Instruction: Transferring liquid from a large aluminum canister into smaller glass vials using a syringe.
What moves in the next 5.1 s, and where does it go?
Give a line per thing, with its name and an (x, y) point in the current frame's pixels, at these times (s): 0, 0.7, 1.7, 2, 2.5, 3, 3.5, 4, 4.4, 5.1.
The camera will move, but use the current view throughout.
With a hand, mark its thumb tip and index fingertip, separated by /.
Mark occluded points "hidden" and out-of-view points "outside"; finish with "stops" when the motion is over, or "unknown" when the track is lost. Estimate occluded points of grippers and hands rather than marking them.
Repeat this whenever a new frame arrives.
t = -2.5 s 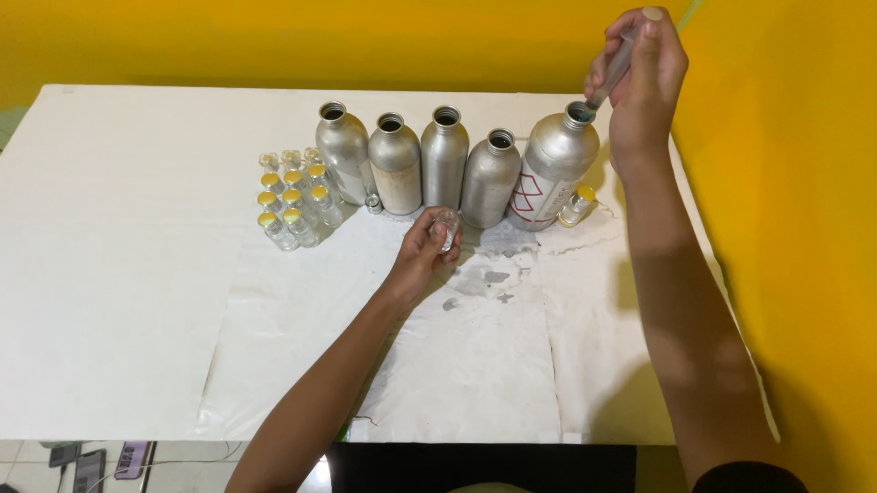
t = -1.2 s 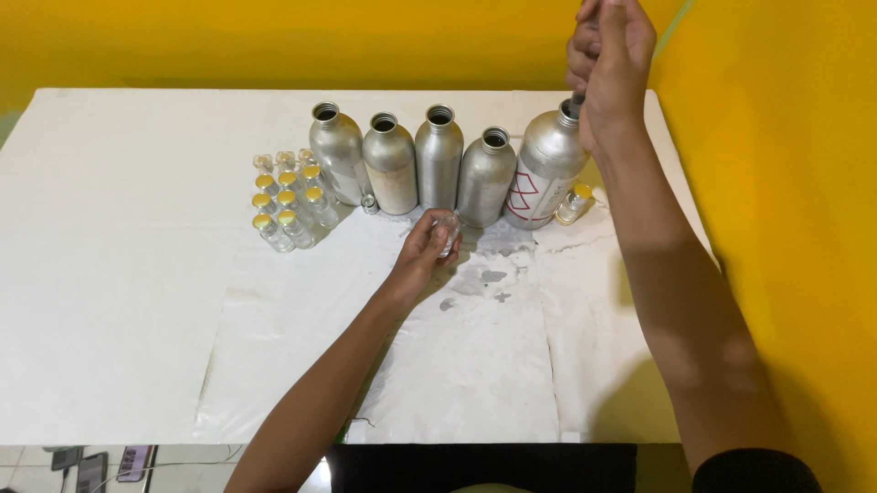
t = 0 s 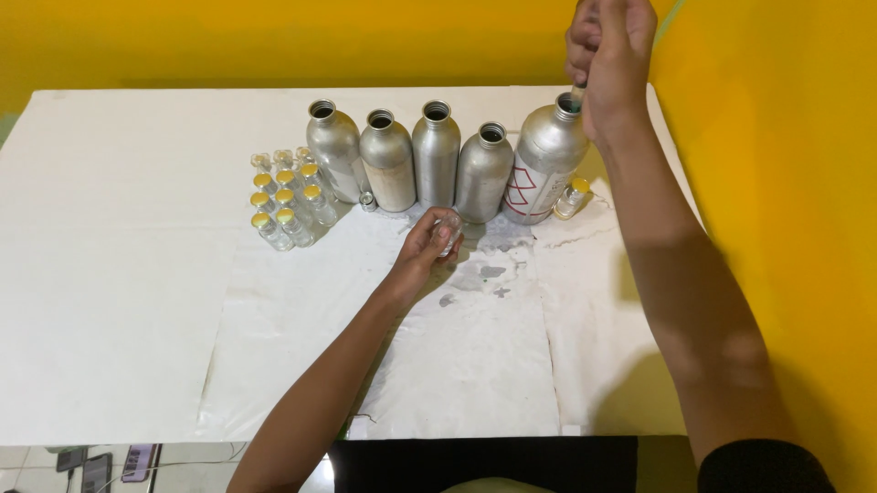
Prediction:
clear plastic syringe with green needle hub: (592, 41) (557, 157) (513, 196) (513, 212) (528, 215) (539, 229) (544, 229) (544, 228) (545, 229) (573, 208)
uncapped clear glass vial: (447, 234) (446, 237) (451, 240) (454, 247) (456, 249) (466, 249) (468, 250) (463, 253) (464, 255) (451, 239)
left hand: (450, 228)/(460, 221) (440, 228)/(463, 224) (448, 231)/(466, 225) (454, 236)/(471, 235) (476, 260)/(467, 235) (484, 269)/(475, 236) (484, 265)/(472, 237) (478, 257)/(479, 246) (478, 255)/(479, 245) (448, 229)/(470, 231)
right hand: outside/(591, 20) (625, 132)/(590, 132) (568, 172)/(525, 162) (583, 192)/(527, 220) (598, 191)/(552, 223) (606, 211)/(566, 236) (609, 211)/(572, 238) (609, 210)/(574, 236) (607, 211)/(574, 237) (642, 193)/(595, 217)

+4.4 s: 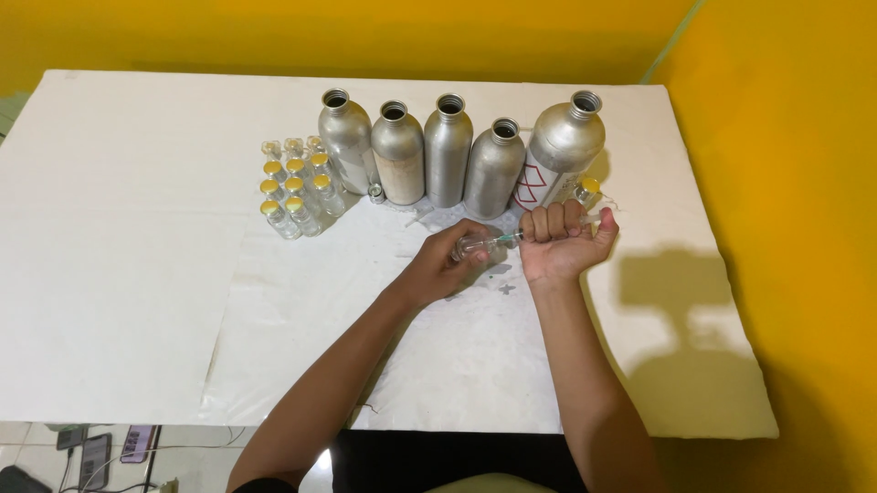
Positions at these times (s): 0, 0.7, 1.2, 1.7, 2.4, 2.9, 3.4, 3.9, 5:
clear plastic syringe with green needle hub: (554, 226) (583, 205) (688, 47) (654, 26) (600, 57) (592, 62) (594, 68) stops
uncapped clear glass vial: (473, 249) (459, 233) (437, 216) (439, 218) (440, 221) stops
left hand: (486, 250)/(487, 240) (457, 223)/(478, 226) (410, 204)/(447, 201) (413, 206)/(448, 203) (415, 205)/(451, 207) (419, 207)/(452, 207) (420, 207)/(452, 208) stops
right hand: (616, 209)/(582, 234) (654, 191)/(605, 214) (769, 17)/(702, 35) outside/(660, 15) (618, 11)/(591, 26) (604, 14)/(582, 40) (604, 21)/(594, 43) (617, 16)/(596, 44) (619, 23)/(592, 47)

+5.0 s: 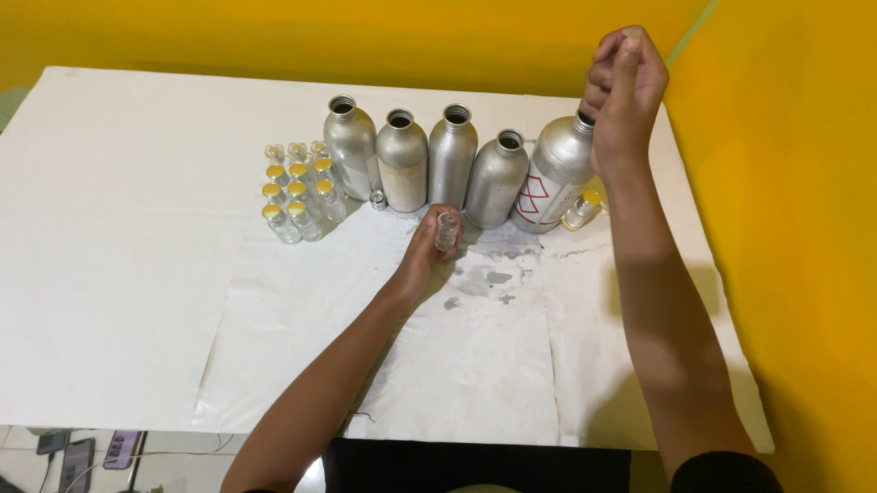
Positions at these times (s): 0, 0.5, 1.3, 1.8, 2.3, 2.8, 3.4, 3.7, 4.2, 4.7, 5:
clear plastic syringe with green needle hub: (607, 82) (616, 76) (664, 105) (588, 178) (562, 199) (551, 208) (557, 232) stops
uncapped clear glass vial: (447, 230) (449, 230) (459, 238) (462, 239) (464, 242) (471, 253) (485, 259) (481, 257) stops
left hand: (431, 216)/(460, 217) (431, 215)/(462, 219) (462, 229)/(477, 234) (471, 235)/(480, 232) (473, 237)/(483, 235) (484, 248)/(493, 250) (504, 281)/(496, 241) (494, 264)/(498, 249) (498, 272)/(490, 243) (490, 260)/(492, 257) (493, 268)/(490, 253)
right hand: (634, 38)/(605, 61) (656, 32)/(613, 41) (745, 83)/(701, 75) (649, 164)/(619, 157) (613, 184)/(585, 179) (618, 195)/(556, 195) (629, 214)/(585, 241) (628, 217)/(588, 241) (621, 216)/(586, 239) stops

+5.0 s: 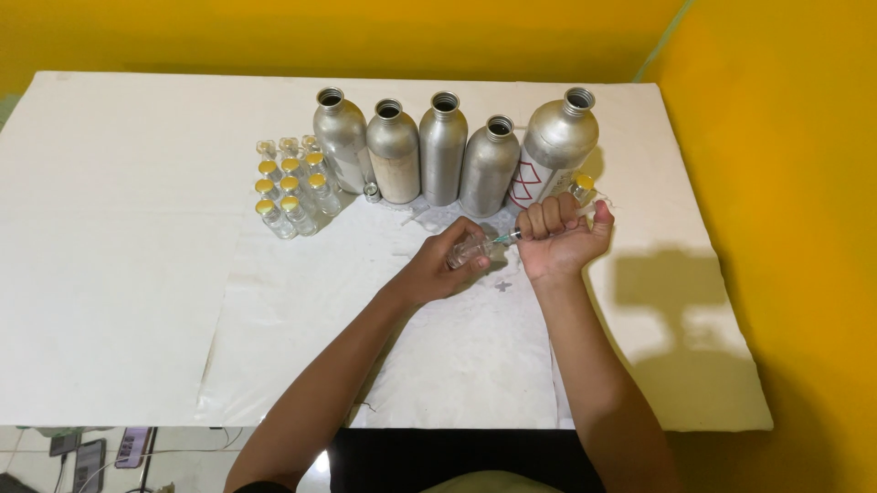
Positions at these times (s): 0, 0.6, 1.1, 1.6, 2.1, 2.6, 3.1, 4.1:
clear plastic syringe with green needle hub: (551, 223) (552, 221) (569, 206) (576, 203) (577, 201) (619, 90) (523, 86) (510, 102)
uncapped clear glass vial: (469, 251) (467, 248) (456, 233) (445, 220) stops
left hand: (487, 257)/(483, 243) (478, 244)/(489, 251) (453, 225)/(475, 229) (444, 219)/(446, 200) (430, 214)/(456, 206) (438, 215)/(459, 208) (434, 215)/(459, 213) (437, 216)/(462, 215)
right hand: (610, 202)/(579, 226) (608, 198)/(581, 224) (636, 195)/(598, 208) (632, 194)/(603, 206) (630, 189)/(603, 202) (667, 71)/(629, 56) (547, 48)/(512, 47) (516, 66)/(490, 80)

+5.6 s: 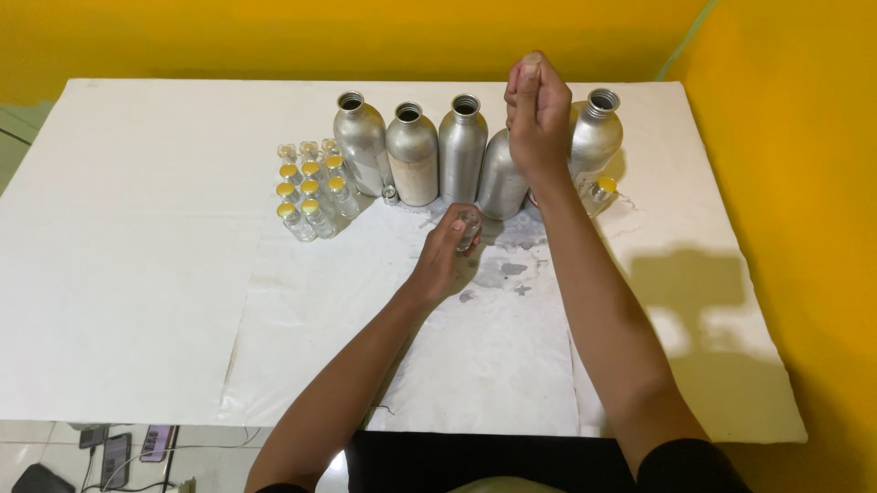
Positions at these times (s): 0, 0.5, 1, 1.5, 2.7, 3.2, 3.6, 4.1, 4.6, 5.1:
clear plastic syringe with green needle hub: (525, 99) (522, 96) (522, 90) (536, 88) (529, 96) (527, 98) (527, 99) (531, 90) (647, 68) (599, 154)
right hand: (527, 65)/(512, 91) (522, 64)/(508, 89) (528, 54)/(501, 66) (544, 52)/(529, 57) (541, 58)/(518, 75) (537, 60)/(520, 88) (533, 65)/(516, 88) (552, 55)/(527, 73) (736, 51)/(645, 26) (661, 135)/(609, 112)

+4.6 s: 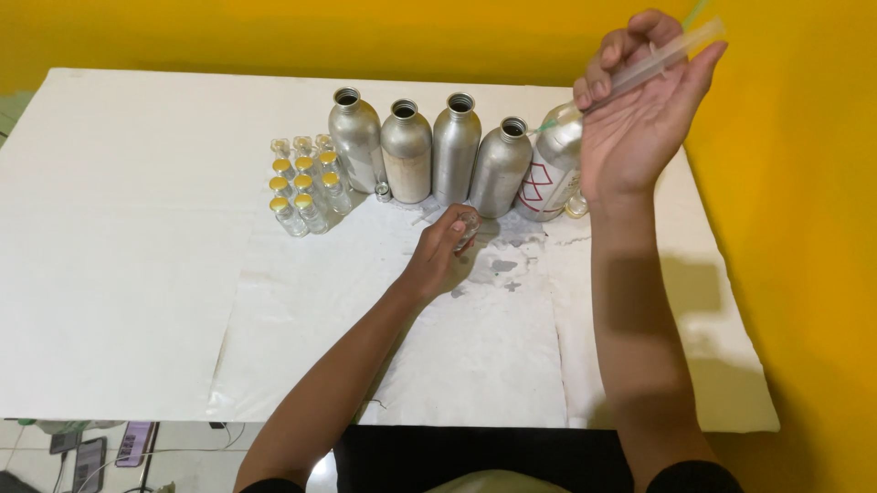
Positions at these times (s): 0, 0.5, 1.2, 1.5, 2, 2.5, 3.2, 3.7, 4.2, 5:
clear plastic syringe with green needle hub: (640, 71) (593, 154) (553, 175) (551, 176) (563, 192) (567, 206) (563, 211) stops
uncapped clear glass vial: (466, 230) (472, 232) (471, 233) (472, 234) (475, 234) (480, 240) stops
left hand: (465, 227)/(480, 228) (465, 222)/(489, 226) (464, 221)/(488, 227) (465, 223)/(488, 225) (481, 236)/(488, 224) (490, 248)/(499, 230) (491, 252)/(500, 234) (497, 256)/(501, 235) (500, 257)/(499, 227) (499, 253)/(503, 225)
right hand: (724, 57)/(639, 32) (651, 137)/(602, 114) (603, 149)/(561, 152) (631, 144)/(558, 172) (634, 168)/(583, 205) (635, 189)/(589, 219) (628, 189)/(588, 220) (623, 191)/(587, 220) stops

